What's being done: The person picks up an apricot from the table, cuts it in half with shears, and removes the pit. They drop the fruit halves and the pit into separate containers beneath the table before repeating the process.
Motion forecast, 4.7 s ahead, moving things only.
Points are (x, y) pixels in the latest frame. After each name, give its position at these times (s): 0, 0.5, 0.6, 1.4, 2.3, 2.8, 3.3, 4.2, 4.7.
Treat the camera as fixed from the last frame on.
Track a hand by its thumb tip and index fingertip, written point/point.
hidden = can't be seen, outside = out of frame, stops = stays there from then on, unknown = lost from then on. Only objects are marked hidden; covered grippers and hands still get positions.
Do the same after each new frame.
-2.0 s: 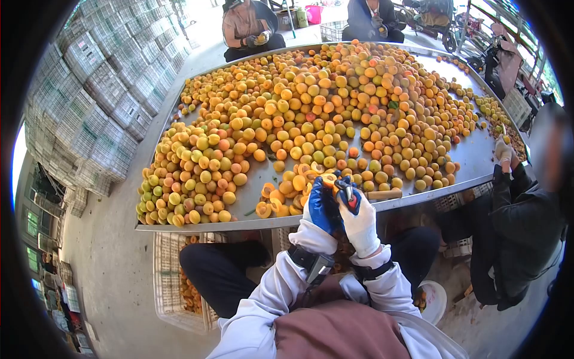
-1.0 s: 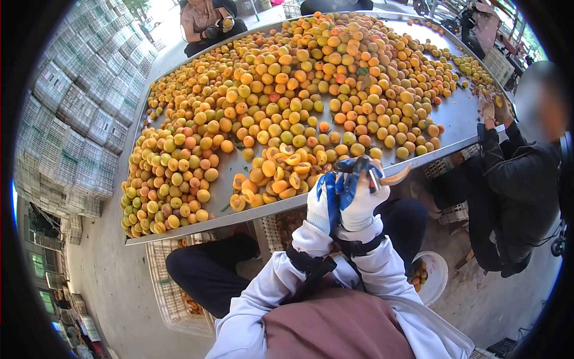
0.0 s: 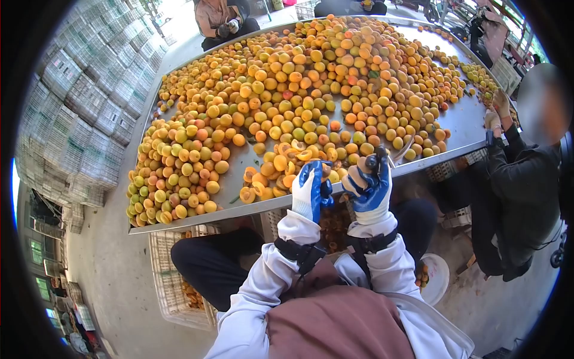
red and black handled shears: (386, 159) (349, 175) (353, 173) (456, 180) (446, 176) (409, 167) (383, 167) (341, 189) (336, 196)
orange apricot: (323, 178) (323, 180) (324, 180) (354, 240) (349, 223) (195, 230) hidden hidden hidden
orange apricot: hidden hidden hidden hidden hidden hidden hidden (264, 139) (313, 162)
left hand: (321, 168)/(324, 164) (325, 187)/(326, 158) (324, 186)/(327, 160) (351, 241)/(352, 235) (349, 220)/(352, 223) (195, 237)/(195, 225) (179, 216)/(169, 194) (268, 141)/(265, 125) (305, 166)/(315, 147)
right hand: (384, 153)/(372, 162) (338, 177)/(330, 183) (340, 177)/(335, 183) (462, 180)/(451, 168) (451, 179)/(439, 165) (407, 165)/(389, 163) (377, 169)/(366, 173) (337, 196)/(332, 191) (331, 205)/(326, 202)

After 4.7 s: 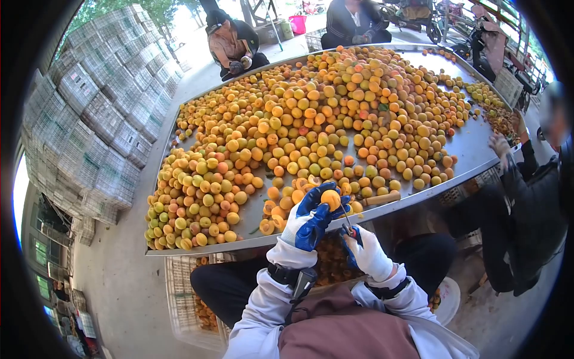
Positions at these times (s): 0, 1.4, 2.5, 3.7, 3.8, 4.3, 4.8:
red and black handled shears: (351, 229) (355, 216) (382, 200) (342, 194) (346, 193) (356, 188) (363, 194)
orange apricot: (330, 200) (350, 195) (357, 195) hidden hidden (317, 199) (161, 266)
left hand: (324, 204)/(332, 186) (352, 193)/(357, 189) (355, 202)/(352, 188) (341, 187)/(343, 194) (336, 182)/(341, 185) (304, 193)/(329, 192) (153, 264)/(153, 256)
right hand: (346, 237)/(341, 234) (347, 222)/(346, 219) (373, 208)/(372, 193) (346, 210)/(350, 199) (343, 203)/(350, 194) (347, 194)/(352, 184) (354, 199)/(356, 192)

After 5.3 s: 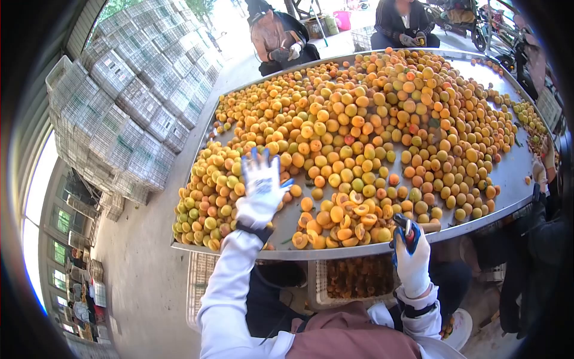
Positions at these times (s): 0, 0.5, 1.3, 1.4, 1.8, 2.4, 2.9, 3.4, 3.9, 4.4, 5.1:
red and black handled shears: (408, 228) (411, 229) (369, 259) (369, 259) (374, 260) (377, 253) (384, 250) (383, 250) (388, 239) (387, 243) (400, 239)
orange apricot: hidden (305, 159) (354, 234) (354, 234) (357, 237) (371, 240) (378, 238) (376, 230) (382, 221) (378, 224) (375, 239)
left hand: (288, 181)/(275, 156) (312, 170)/(302, 148) (352, 250)/(356, 219) (352, 251)/(355, 220) (361, 252)/(357, 221) (374, 249)/(374, 221) (380, 246)/(385, 221) (375, 227)/(384, 222) (389, 222)/(387, 222) (376, 223)/(382, 220) (370, 229)/(376, 223)
right hand: (398, 235)/(401, 222) (406, 238)/(406, 225) (361, 270)/(358, 262) (363, 270)/(359, 262) (367, 270)/(362, 267) (369, 260)/(366, 256) (373, 258)/(369, 252) (372, 253)/(369, 248) (379, 245)/(371, 244) (383, 245)/(371, 251) (384, 245)/(378, 240)

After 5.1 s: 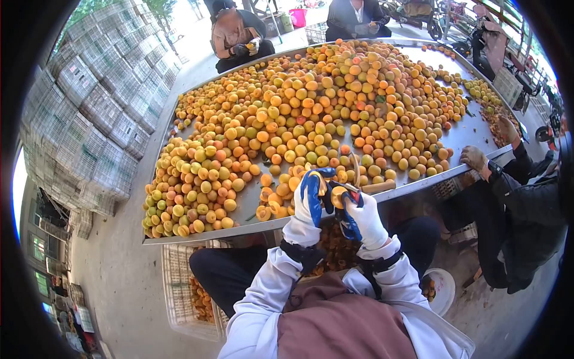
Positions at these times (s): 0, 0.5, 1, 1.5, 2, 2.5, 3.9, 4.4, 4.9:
red and black handled shears: (355, 190) (315, 175) (390, 147) (396, 156) (383, 156) (330, 174) (344, 173) (352, 178) (350, 189)
orange apricot: (331, 192) (300, 169) (336, 188) (349, 190) (332, 175) (317, 188) hidden hidden hidden
left hand: (324, 181)/(330, 178) (281, 161)/(302, 151) (333, 180)/(334, 174) (346, 183)/(346, 188) (326, 159)/(334, 166) (316, 155)/(321, 168) (225, 188)/(213, 170) (285, 128)/(272, 119) (298, 139)/(306, 131)
right hand: (340, 196)/(334, 195) (312, 181)/(316, 164) (388, 138)/(375, 141) (393, 149)/(381, 149) (376, 151)/(367, 158) (325, 182)/(328, 172) (339, 178)/(343, 176) (351, 186)/(357, 179) (345, 195)/(344, 190)

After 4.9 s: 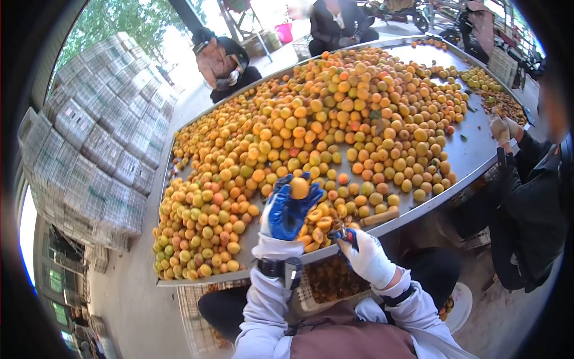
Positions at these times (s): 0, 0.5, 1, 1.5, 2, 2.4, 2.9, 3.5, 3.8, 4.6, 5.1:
red and black handled shears: (345, 234) (342, 245) (353, 243) (353, 248) (349, 242) (362, 230) (363, 213) (360, 206) (395, 208) (385, 196) (337, 207)
orange apricot: (299, 188) (319, 212) (340, 227) (341, 230) (339, 224) (324, 210) (338, 227) (324, 233) (341, 235) (329, 220) (277, 220)
left hand: (283, 190)/(292, 178) (305, 214)/(321, 198) (341, 235)/(324, 187) (338, 235)/(343, 226) (347, 235)/(340, 212) (325, 215)/(331, 199) (332, 229)/(335, 221) (322, 225)/(330, 226) (340, 233)/(347, 227) (328, 215)/(324, 206) (278, 224)/(272, 210)
right hand: (340, 242)/(339, 236) (337, 253)/(336, 252) (346, 250)/(338, 255) (346, 255)/(342, 253) (338, 250)/(330, 250) (349, 232)/(343, 235) (351, 215)/(347, 216) (351, 209)/(349, 207) (395, 201)/(374, 214) (383, 190)/(368, 205) (327, 207)/(323, 206)

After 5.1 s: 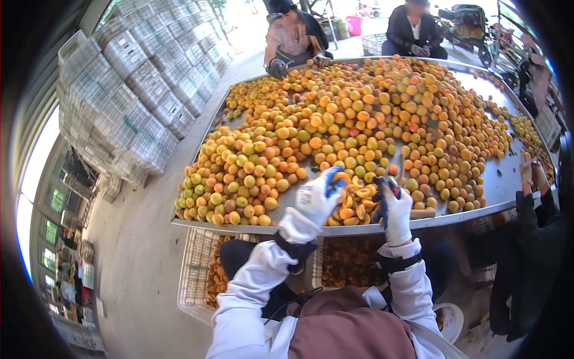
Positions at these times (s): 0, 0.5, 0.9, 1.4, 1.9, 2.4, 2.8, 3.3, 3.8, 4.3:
red and black handled shears: (393, 187) (390, 190) (394, 197) (384, 210) (385, 218) (393, 219) (393, 220) (385, 219) (377, 215) (373, 219)
orange apricot: hidden hidden hidden (343, 162) (378, 186) (393, 199) (389, 200) (383, 195) (375, 193) (374, 193)
left hand: (342, 184)/(338, 170) (270, 189)/(266, 169) (323, 146)/(318, 135) (330, 160)/(337, 149) (370, 187)/(377, 167) (396, 212)/(384, 163) (394, 211)/(392, 191) (393, 203)/(390, 183) (378, 196)/(373, 169) (378, 205)/(368, 159)
right hand: (385, 183)/(379, 183) (382, 195)/(382, 190) (393, 205)/(392, 195) (379, 217)/(376, 214) (379, 227)/(377, 224) (382, 227)/(381, 225) (380, 226)/(380, 222) (376, 223)/(368, 219) (368, 219)/(362, 217) (369, 221)/(359, 224)

